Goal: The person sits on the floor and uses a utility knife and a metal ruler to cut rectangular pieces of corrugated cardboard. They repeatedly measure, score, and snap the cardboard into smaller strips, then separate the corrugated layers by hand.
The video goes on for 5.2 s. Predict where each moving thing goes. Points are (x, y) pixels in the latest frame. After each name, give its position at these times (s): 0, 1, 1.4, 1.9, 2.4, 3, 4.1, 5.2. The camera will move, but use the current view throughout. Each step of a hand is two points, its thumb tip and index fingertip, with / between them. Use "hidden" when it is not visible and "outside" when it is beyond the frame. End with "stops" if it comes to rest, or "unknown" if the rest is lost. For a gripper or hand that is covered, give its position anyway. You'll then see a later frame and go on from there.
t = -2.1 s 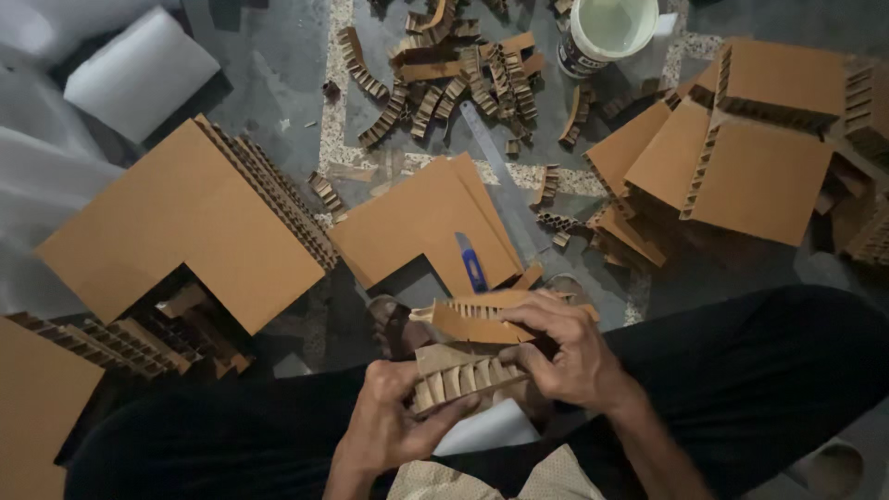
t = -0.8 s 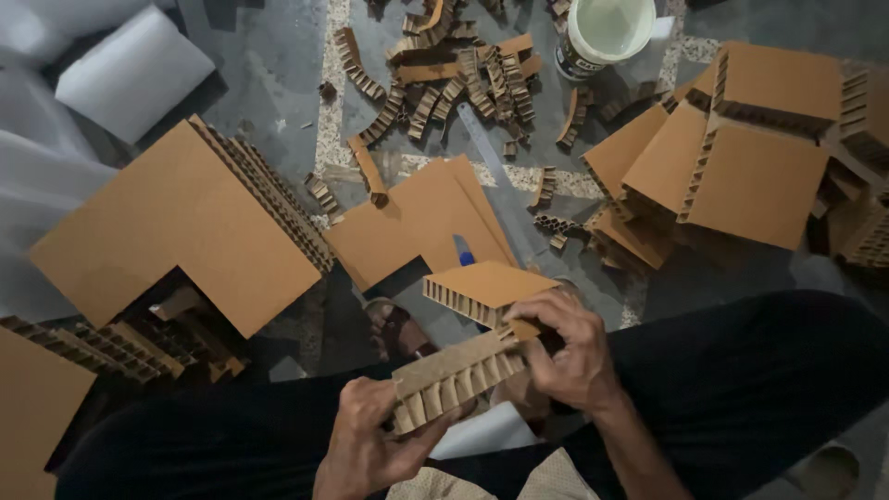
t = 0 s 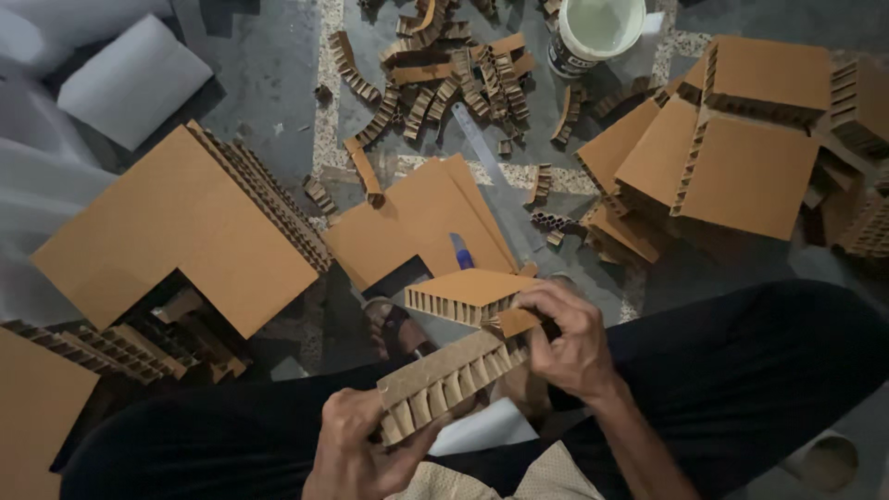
folded honeycomb cardboard piece: (461, 354) (481, 341) (469, 361) (475, 324) (472, 337) (471, 345) (462, 337) (553, 359)
narrow cardboard strip: (515, 322) (599, 244) (556, 120) hidden hidden hidden hidden hidden
left hand: (437, 418)/(388, 376) (440, 427)/(409, 386) (446, 421)/(442, 370) (445, 346)/(394, 280) (457, 362)/(447, 342) (471, 365)/(458, 337) (484, 384)/(477, 344) (480, 442)/(552, 369)
right hand: (533, 321)/(523, 303) (581, 267)/(584, 259) (559, 281)/(593, 212) (499, 334)/(504, 286) (520, 304)/(494, 291) (489, 364)/(484, 317) (509, 340)/(502, 306) (514, 338)/(512, 269)

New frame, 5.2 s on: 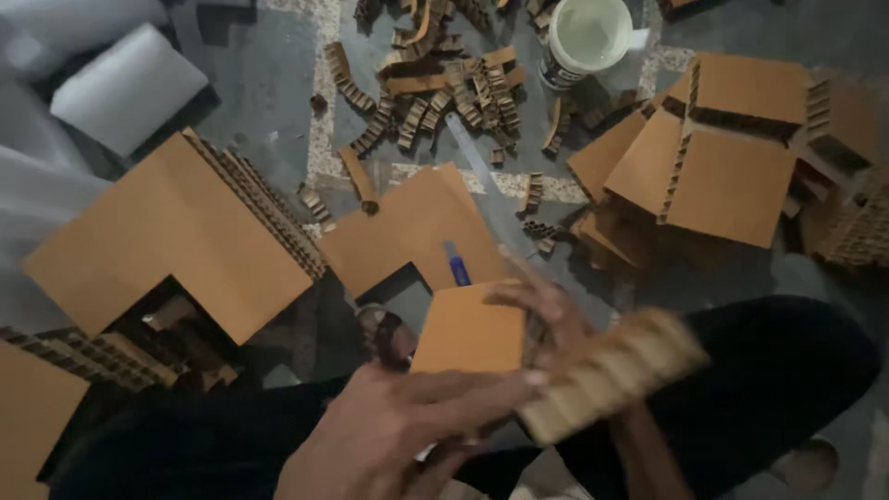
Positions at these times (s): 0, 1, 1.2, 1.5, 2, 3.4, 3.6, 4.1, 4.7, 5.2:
L-shaped cardboard sheet: (406, 228) (416, 234) (426, 230) (433, 225) (432, 218) (410, 191) (412, 190) (414, 199) (424, 201) (423, 201)
blue utility knife: (457, 268) (463, 282) (468, 285) (516, 271) (500, 267) (407, 204) (409, 206) (437, 261) (532, 221) (529, 227)
left hand: (464, 445)/(532, 372) (397, 273)/(365, 215) (395, 267)/(374, 211) (408, 270)/(391, 206) (408, 254)/(390, 191) (407, 250)/(377, 182) (401, 234)/(378, 175) (409, 248)/(379, 179) stops
right hand: (498, 345)/(495, 278) (471, 307)/(486, 288) (468, 307)/(482, 276) (500, 295)/(522, 267) (498, 284)/(512, 252) (405, 202)/(399, 184) (408, 202)/(401, 188) (440, 263)/(432, 241) (514, 230)/(526, 215) (518, 239)/(531, 228)

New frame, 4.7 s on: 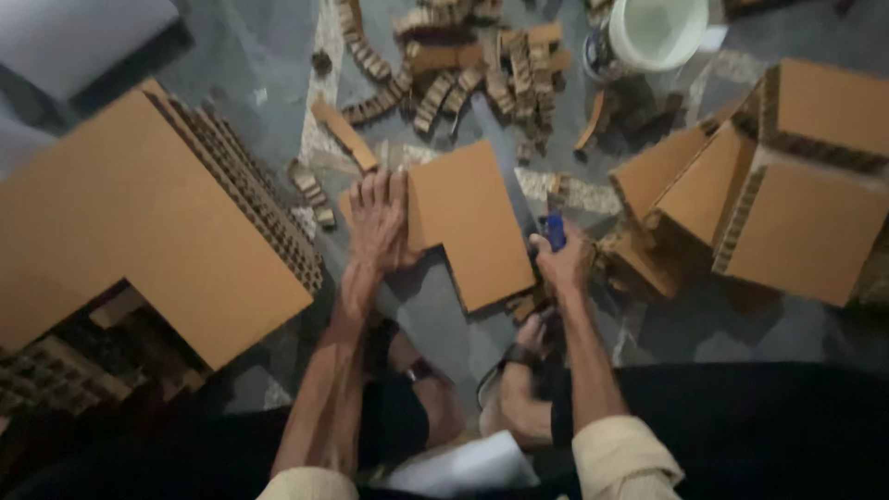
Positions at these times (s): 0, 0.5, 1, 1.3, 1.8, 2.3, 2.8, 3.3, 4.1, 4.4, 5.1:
blue utility knife: (553, 231) (545, 234) (510, 288) (498, 295) (492, 298) stops
metal ruler: (511, 183) (517, 183) (452, 225) (443, 238) stops
left hand: (412, 251)/(396, 168) (410, 253)/(396, 167) (432, 272)/(405, 175) (437, 254)/(404, 171) (441, 265)/(413, 174) (436, 262)/(410, 173) (445, 266)/(407, 170) stops
right hand: (532, 239)/(547, 223) (532, 246)/(546, 234) (499, 290)/(508, 295) (484, 303)/(490, 292) (478, 303)/(480, 294) stops

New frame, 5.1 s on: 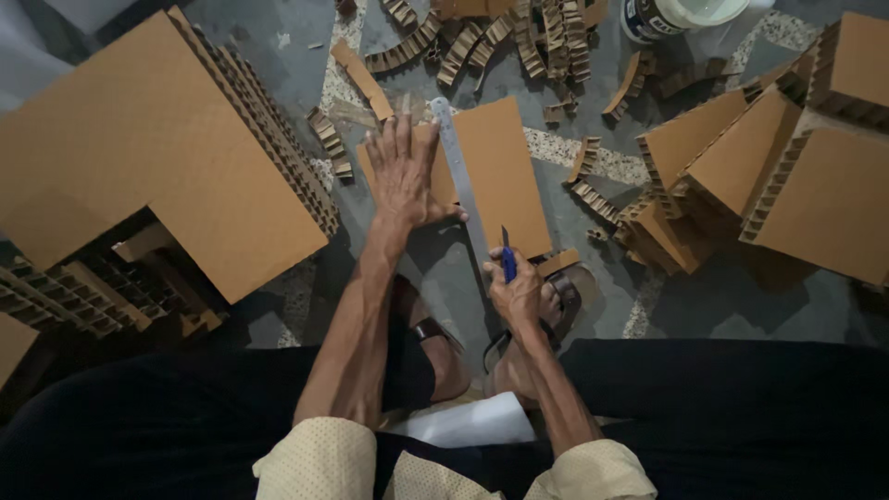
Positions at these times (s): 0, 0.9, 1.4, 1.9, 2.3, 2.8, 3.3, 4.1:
blue utility knife: (508, 260) (468, 145) (464, 139) (497, 248) (506, 289) (505, 270) (544, 248) (468, 139)
metal ruler: (463, 186) (462, 188) (462, 188) (464, 186) (465, 190) (471, 195) (535, 158) (529, 158)
left hand: (467, 221)/(431, 120) (454, 183)/(443, 117) (449, 188)/(443, 121) (463, 212)/(441, 116) (465, 212)/(440, 116) (469, 216)/(448, 120) (444, 209)/(425, 121) (440, 208)/(423, 122)
right hand: (495, 264)/(496, 255) (469, 155)/(470, 124) (466, 145)/(462, 121) (499, 251)/(493, 227) (510, 298)/(508, 269) (495, 282)/(513, 258) (534, 256)/(553, 234) (471, 147)/(470, 124)

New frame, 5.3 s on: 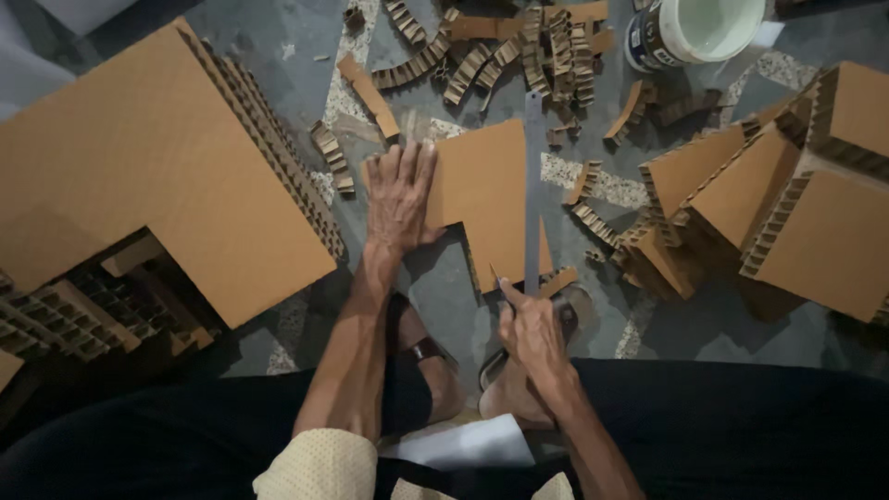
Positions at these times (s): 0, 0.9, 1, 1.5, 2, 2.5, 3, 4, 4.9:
blue utility knife: (506, 294) (502, 302) (503, 302) (501, 299) (500, 293) (488, 201) (470, 158) (510, 298) (453, 166)
right hand: (507, 308)/(505, 284) (504, 324)/(505, 294) (504, 324)/(505, 293) (499, 315)/(507, 301) (501, 324)/(509, 310) (490, 216)/(493, 192) (474, 175)/(477, 149) (516, 306)/(517, 310) (457, 178)/(454, 147)

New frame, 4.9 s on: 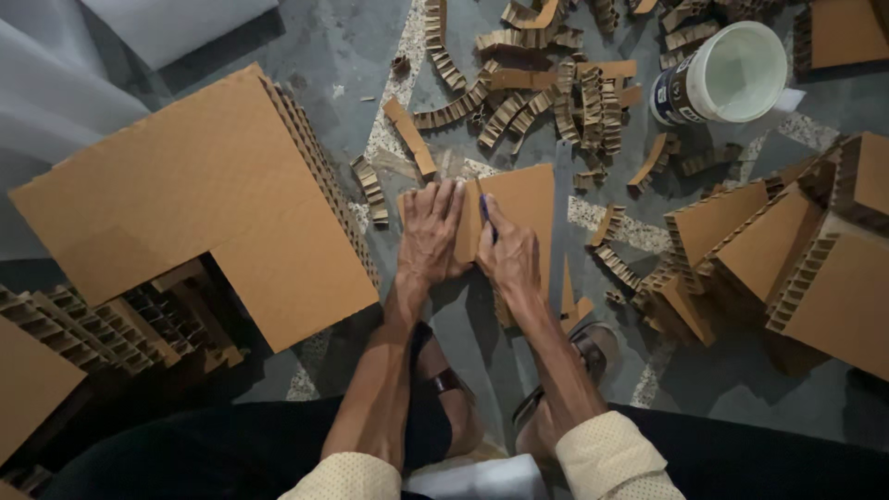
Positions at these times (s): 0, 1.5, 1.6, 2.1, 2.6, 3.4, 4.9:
L-shaped cardboard sheet: (489, 218) (501, 233) (500, 235) (499, 233) (498, 225) (499, 226) (513, 224)
blue utility knife: (486, 212) (551, 348) (546, 342) (548, 293) (530, 231) (526, 222) (546, 278)
metal ruler: (560, 229) (547, 222) (542, 221) (540, 220) (543, 202) (543, 193) (529, 215)
left hand: (467, 265)/(458, 183) (504, 289)/(426, 230) (512, 310)/(430, 259) (471, 302)/(447, 246) (497, 318)/(502, 249) (502, 320)/(498, 258) (520, 265)/(508, 188)
right hand: (490, 223)/(488, 195) (540, 323)/(537, 320) (532, 315)/(527, 312) (540, 301)/(556, 278) (527, 236)/(535, 213) (527, 229)/(526, 219) (535, 278)/(545, 267)

